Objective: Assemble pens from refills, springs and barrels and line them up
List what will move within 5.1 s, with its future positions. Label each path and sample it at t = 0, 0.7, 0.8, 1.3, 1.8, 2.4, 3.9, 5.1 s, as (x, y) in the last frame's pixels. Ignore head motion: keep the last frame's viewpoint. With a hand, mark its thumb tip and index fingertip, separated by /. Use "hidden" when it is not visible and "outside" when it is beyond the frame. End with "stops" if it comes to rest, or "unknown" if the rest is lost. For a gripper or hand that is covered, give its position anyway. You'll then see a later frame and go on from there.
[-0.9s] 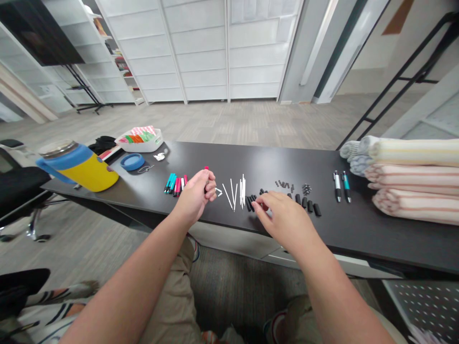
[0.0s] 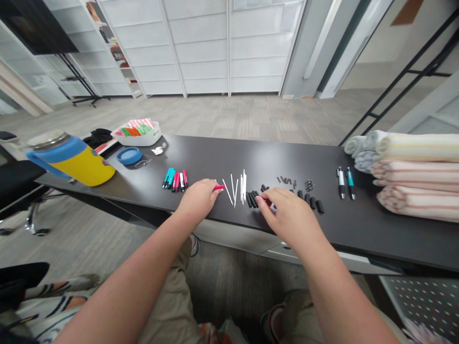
red pen barrel: (217, 187) (234, 195) (233, 193) (244, 198) (213, 171) (228, 201) (220, 180) (237, 198)
white pen refill: (227, 191) (227, 191) (227, 191) (227, 191) (227, 191) (227, 191) (247, 185) (248, 200)
left hand: (220, 190)/(217, 193) (245, 201)/(240, 205) (245, 200)/(239, 204) (247, 202)/(246, 208) (217, 175)/(226, 180) (225, 202)/(230, 203) (222, 184)/(222, 187) (238, 200)/(241, 202)
right hand: (260, 200)/(262, 205) (249, 202)/(248, 203) (251, 201)/(249, 202) (255, 200)/(253, 200) (249, 203)/(245, 197) (243, 209)/(238, 204) (269, 197)/(268, 202) (262, 203)/(262, 208)

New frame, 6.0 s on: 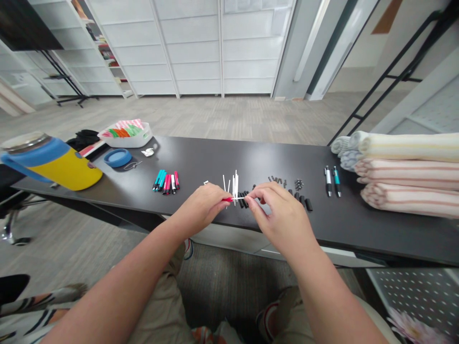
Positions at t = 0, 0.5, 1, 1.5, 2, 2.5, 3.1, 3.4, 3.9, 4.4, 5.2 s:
white pen refill: (239, 199) (242, 201) (237, 203) (238, 195) (233, 188) (234, 191) (239, 191) (242, 193) (242, 193) (242, 194) (242, 202)
small metal spring: hidden hidden hidden hidden hidden hidden (258, 182) (254, 191) (253, 192) (253, 193) (251, 200)
right hand: (251, 200)/(250, 204) (245, 205)/(243, 204) (243, 205)/(237, 206) (245, 204)/(246, 189) (275, 177)/(274, 180) (269, 180)/(270, 182) (261, 186)/(261, 187) (262, 195)/(257, 192) (260, 197)/(256, 197) (261, 198)/(256, 197) (253, 204)/(248, 199)

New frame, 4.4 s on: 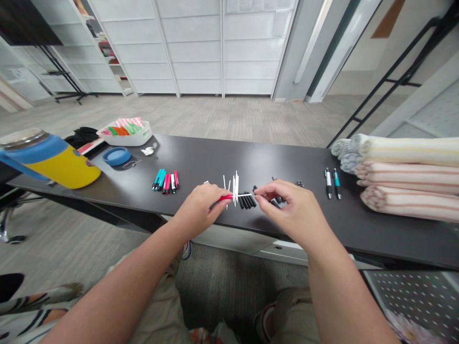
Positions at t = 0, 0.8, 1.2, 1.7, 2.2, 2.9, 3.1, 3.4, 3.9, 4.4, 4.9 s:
red pen barrel: (225, 197) (230, 203) (227, 196) (224, 189) (222, 189) (221, 187) (221, 188) (224, 190) (225, 196) (224, 198) (228, 202)
white pen refill: (242, 195) (242, 202) (238, 188) (229, 179) (227, 177) (226, 175) (226, 175) (229, 179) (239, 188) (238, 194) hidden
small metal spring: (253, 194) (252, 201) (243, 184) (231, 172) (230, 171) (228, 168) (228, 167) (232, 171) (245, 184) (244, 191) hidden
black pen lower barrel: hidden hidden hidden hidden hidden (257, 179) (265, 175) (274, 177) (268, 181) (260, 187) (247, 202)
left hand: (229, 202)/(230, 199) (234, 208)/(235, 204) (231, 201)/(234, 200) (227, 195)/(229, 194) (225, 194)/(227, 195) (225, 193)/(227, 192) (226, 192)/(227, 193) (228, 196)/(229, 196) (230, 201)/(232, 201) (231, 202)/(232, 201) (232, 207)/(236, 204)
right hand: (261, 199)/(256, 198) (253, 205)/(249, 200) (269, 191)/(267, 189) (242, 208)/(241, 197) (241, 206)/(243, 205) (258, 186)/(251, 178) (266, 183)/(260, 178) (270, 180)/(267, 180) (264, 185)/(264, 180) (256, 190)/(256, 186) (245, 208)/(242, 204)

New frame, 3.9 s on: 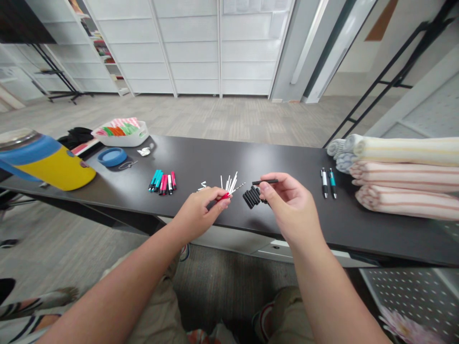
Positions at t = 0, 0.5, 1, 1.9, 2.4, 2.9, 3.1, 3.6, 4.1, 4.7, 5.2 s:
red pen barrel: (222, 197) (222, 199) (225, 203) (229, 205) (230, 207) (230, 207) (230, 206) (230, 207) (231, 207) (223, 198) (223, 198)
black pen lower barrel: (265, 182) (257, 188) (244, 203) (244, 207) (238, 207) (238, 208) (238, 207) (242, 209) (239, 206) (239, 191) (238, 191)
left hand: (227, 201)/(229, 201) (228, 202)/(229, 201) (230, 208)/(233, 204) (229, 210)/(234, 206) (229, 210)/(234, 206) (230, 210)/(234, 205) (229, 210)/(233, 204) (230, 211)/(234, 205) (230, 209)/(233, 205) (229, 203)/(229, 197) (228, 201)/(229, 197)
right hand: (261, 185)/(261, 180) (253, 191)/(253, 186) (242, 208)/(239, 204) (239, 212)/(239, 210) (240, 211)/(241, 214) (239, 212)/(241, 212) (241, 210)/(243, 213) (240, 212)/(242, 211) (239, 211)/(243, 216) (295, 189)/(291, 190) (309, 208)/(308, 203)

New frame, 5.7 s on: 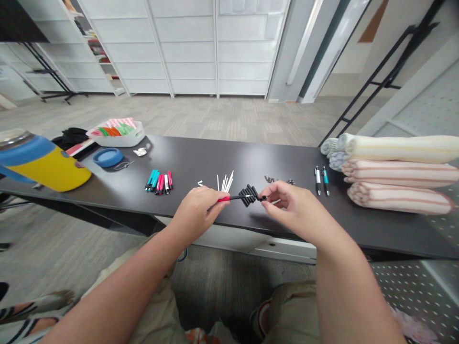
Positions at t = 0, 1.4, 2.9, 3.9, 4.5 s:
red pen barrel: (223, 199) (224, 202) (227, 213) stops
black pen lower barrel: (239, 197) (238, 201) (234, 212) hidden hidden
black rubber pen grip: (263, 198) (254, 199) (244, 211) (248, 210) (247, 209)
left hand: (226, 204)/(227, 199) (226, 207)/(227, 203) (231, 216)/(230, 220) stops
right hand: (265, 204)/(265, 200) (247, 204)/(248, 199) (238, 215)/(235, 216) stops

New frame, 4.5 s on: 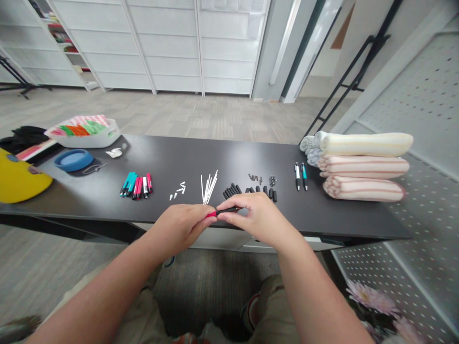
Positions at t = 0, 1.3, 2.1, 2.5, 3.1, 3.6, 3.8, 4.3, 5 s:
right hand: (220, 217)/(216, 215) (226, 219)/(223, 217) (225, 222)/(221, 222) (223, 223)/(221, 222) (231, 218)/(230, 214) (229, 221)/(226, 217) (228, 221)/(225, 217) (227, 222)/(223, 220) (229, 221)/(228, 212)

